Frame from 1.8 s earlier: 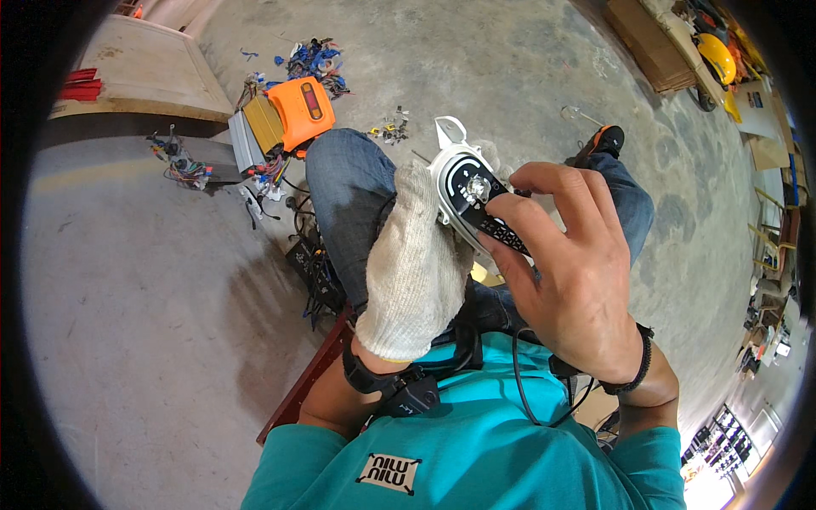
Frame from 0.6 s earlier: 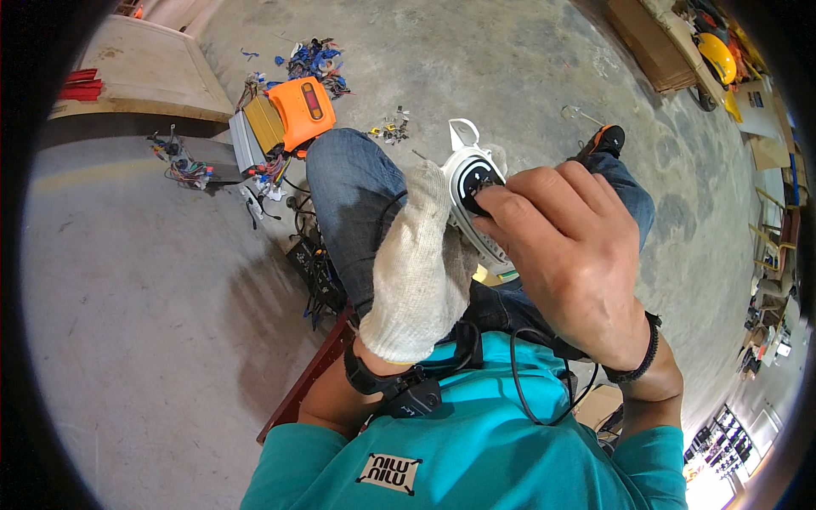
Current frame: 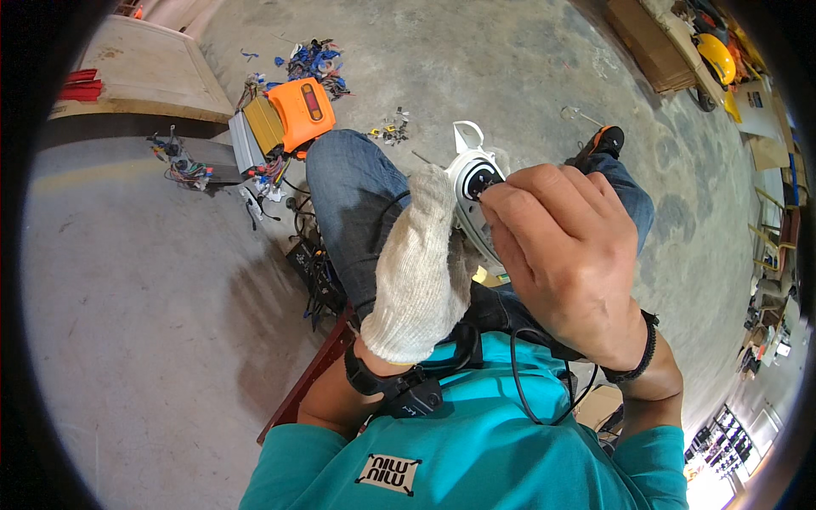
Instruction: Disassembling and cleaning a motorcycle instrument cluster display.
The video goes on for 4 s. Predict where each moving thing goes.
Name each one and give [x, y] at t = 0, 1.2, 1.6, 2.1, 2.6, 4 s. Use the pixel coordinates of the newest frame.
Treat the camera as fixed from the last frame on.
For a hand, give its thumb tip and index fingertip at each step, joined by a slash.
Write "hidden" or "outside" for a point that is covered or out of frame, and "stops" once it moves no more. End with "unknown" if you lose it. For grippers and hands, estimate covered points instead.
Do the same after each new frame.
black printed display overlay: [481, 186] [483, 183] [482, 182] [481, 182] [477, 181] [489, 208]
left hand: [419, 178]/[473, 174] [419, 176]/[479, 175] [418, 175]/[478, 174] [419, 176]/[477, 175] [419, 185]/[470, 177] [375, 156]/[461, 142]
right hand: [513, 223]/[500, 206] [505, 241]/[492, 200] [502, 244]/[491, 199] [505, 236]/[485, 200] [498, 246]/[482, 197] [524, 254]/[508, 188]

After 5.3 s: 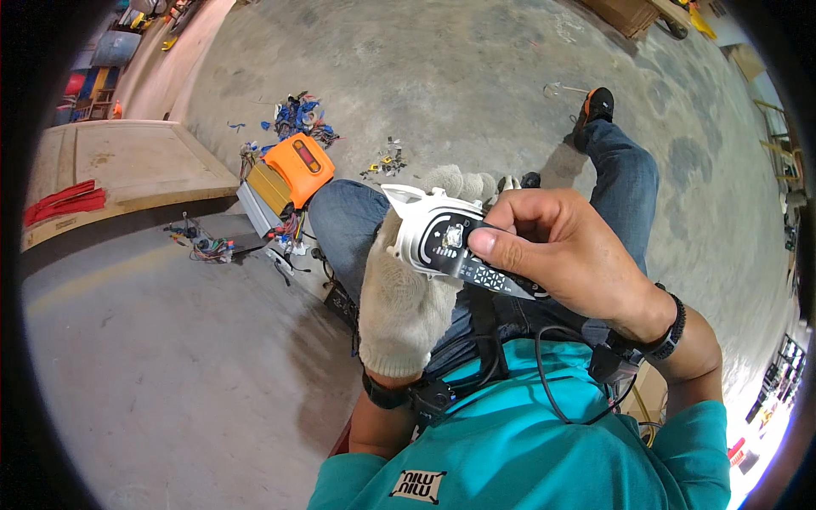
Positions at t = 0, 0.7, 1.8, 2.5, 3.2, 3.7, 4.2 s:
white instrument cluster housing: [449, 233] [434, 242] [440, 242] [438, 241] [441, 238] [446, 236] [450, 241]
black printed display overlay: [479, 261] [470, 268] [471, 270] [472, 270] [482, 278] stops
left hand: [449, 230]/[444, 205] [426, 239]/[427, 182] [455, 246]/[426, 215] [350, 251]/[415, 204] [398, 254]/[427, 197] [420, 251]/[428, 199] [421, 240]/[452, 218]
right hand: [471, 242]/[485, 262] [469, 265]/[495, 280] [471, 263]/[490, 265] [477, 266]/[504, 264] [472, 260]/[499, 260] [464, 241]/[475, 253] [466, 249]/[475, 251]

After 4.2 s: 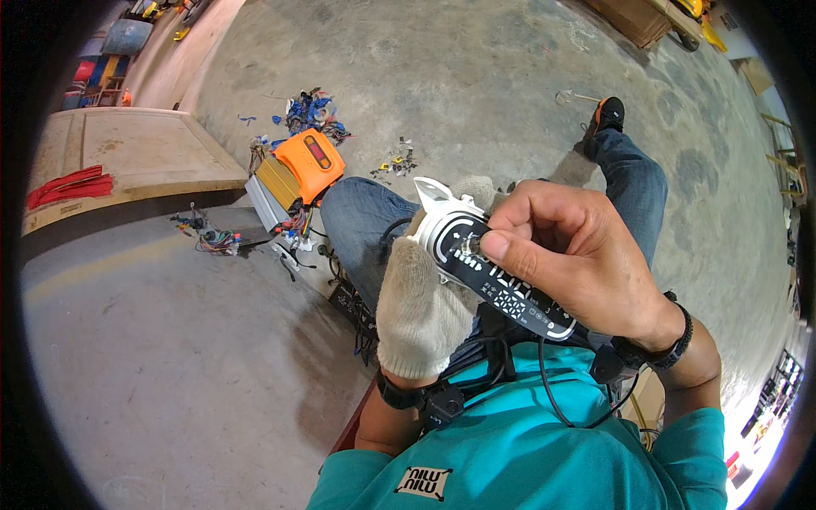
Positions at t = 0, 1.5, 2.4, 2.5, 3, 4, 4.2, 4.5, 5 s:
white instrument cluster housing: [465, 242] [450, 245] [450, 250] stops
black printed display overlay: [502, 278] [472, 260] [469, 262] stops
left hand: [438, 240]/[467, 220] [333, 237]/[417, 176] [327, 254]/[406, 186] [327, 254]/[408, 186] [329, 252]/[405, 186] [316, 259]/[408, 185] [320, 266]/[411, 184] [324, 264]/[411, 187] [358, 246]/[413, 189]
right hand: [485, 251]/[492, 253] [507, 258]/[524, 257] [512, 259]/[523, 258] [512, 259]/[523, 258] [513, 260]/[527, 258] stops

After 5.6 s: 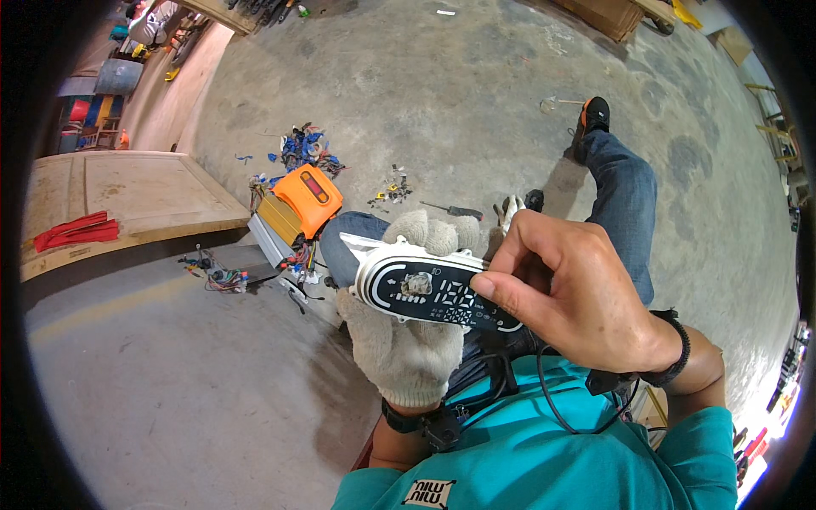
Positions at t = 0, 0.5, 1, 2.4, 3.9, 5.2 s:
white instrument cluster housing: [431, 284] [425, 269] [411, 262] [407, 263] [425, 267] [423, 258]
black printed display overlay: [446, 295] [436, 275] [416, 266] [413, 265] [431, 269] [426, 261]
left hand: [327, 298]/[392, 229] [345, 269]/[377, 217] [306, 274]/[369, 197] [296, 294]/[357, 203] [312, 293]/[373, 205] [319, 276]/[373, 202]
right hand: [487, 287]/[515, 281] [490, 272]/[502, 259] [518, 266]/[512, 252] [481, 294]/[514, 269] [452, 300]/[492, 237] [465, 303]/[485, 241]

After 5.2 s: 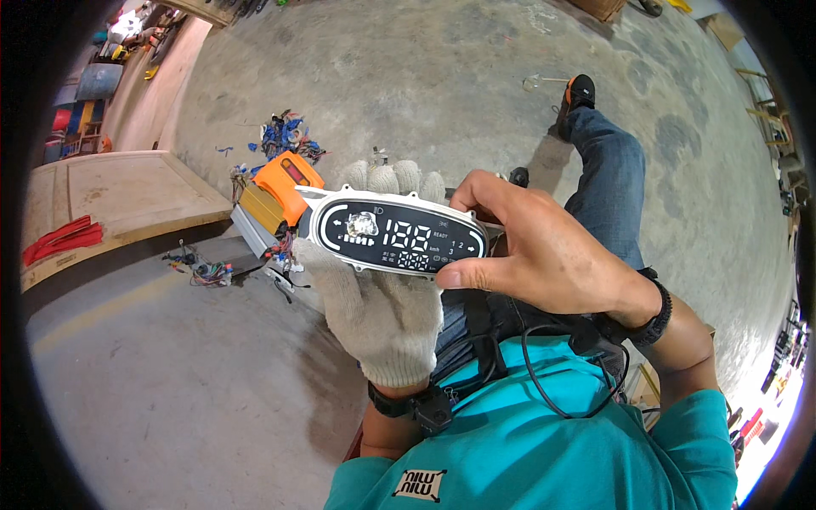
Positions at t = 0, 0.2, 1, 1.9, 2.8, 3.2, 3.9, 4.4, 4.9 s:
white instrument cluster housing: [398, 236] [401, 235] [404, 235] [409, 239] [407, 237] [406, 240] [442, 239] [456, 251] [461, 253]
black printed display overlay: [402, 238] [406, 238] [410, 238] [414, 244] [411, 239] [413, 241] [446, 242] [462, 262] [465, 263]
left hand: [292, 260]/[345, 181] [292, 258]/[349, 177] [292, 253]/[358, 176] [295, 258]/[355, 180] [392, 249]/[392, 195] [410, 252]/[394, 211] [458, 241]/[441, 202] [509, 264]/[471, 203] [520, 268]/[482, 212]
right hand: [444, 281]/[463, 216] [447, 281]/[460, 231] [455, 250]/[457, 255] [440, 263]/[470, 247] [464, 273]/[472, 235] [467, 265]/[472, 240] [473, 229]/[470, 174] [468, 254]/[440, 189] [469, 246]/[452, 205]

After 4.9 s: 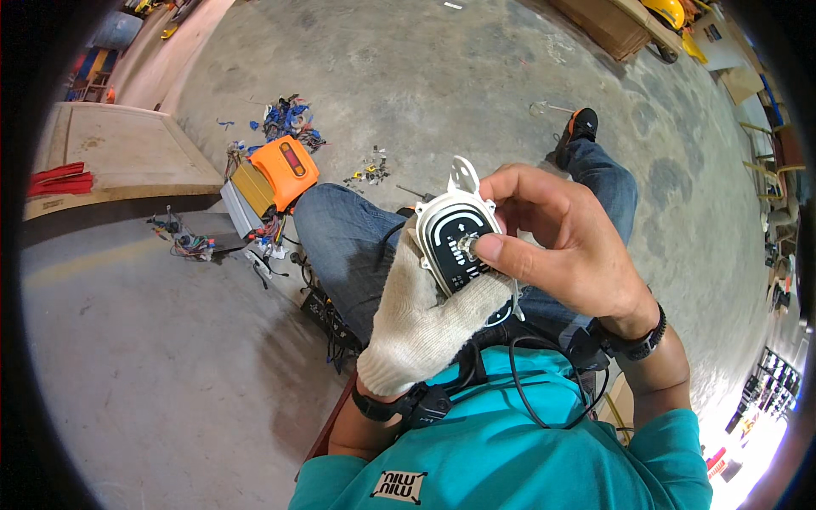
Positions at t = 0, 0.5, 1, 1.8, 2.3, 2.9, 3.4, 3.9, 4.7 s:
white instrument cluster housing: [467, 254] [449, 234] [446, 233] [455, 236] [461, 237] [457, 234] [464, 241] [470, 242] [464, 249]
black printed display overlay: [469, 264] [453, 243] [452, 241] [462, 244] [466, 245] [462, 244] [467, 250] [469, 251] [461, 264]
left hand: [519, 275]/[490, 219] [495, 248]/[473, 217] [496, 245]/[470, 210] [501, 254]/[472, 218] [509, 253]/[489, 221] [501, 244]/[467, 210] [510, 258]/[480, 209] [512, 262]/[481, 230] [499, 257]/[486, 221]
right hand: [478, 248]/[464, 207] [487, 249]/[490, 202] [478, 236]/[484, 211] [489, 229]/[494, 222] [490, 231]/[497, 202] [490, 224]/[487, 204] [492, 231]/[499, 221] [502, 234]/[503, 225] [495, 243]/[497, 233]

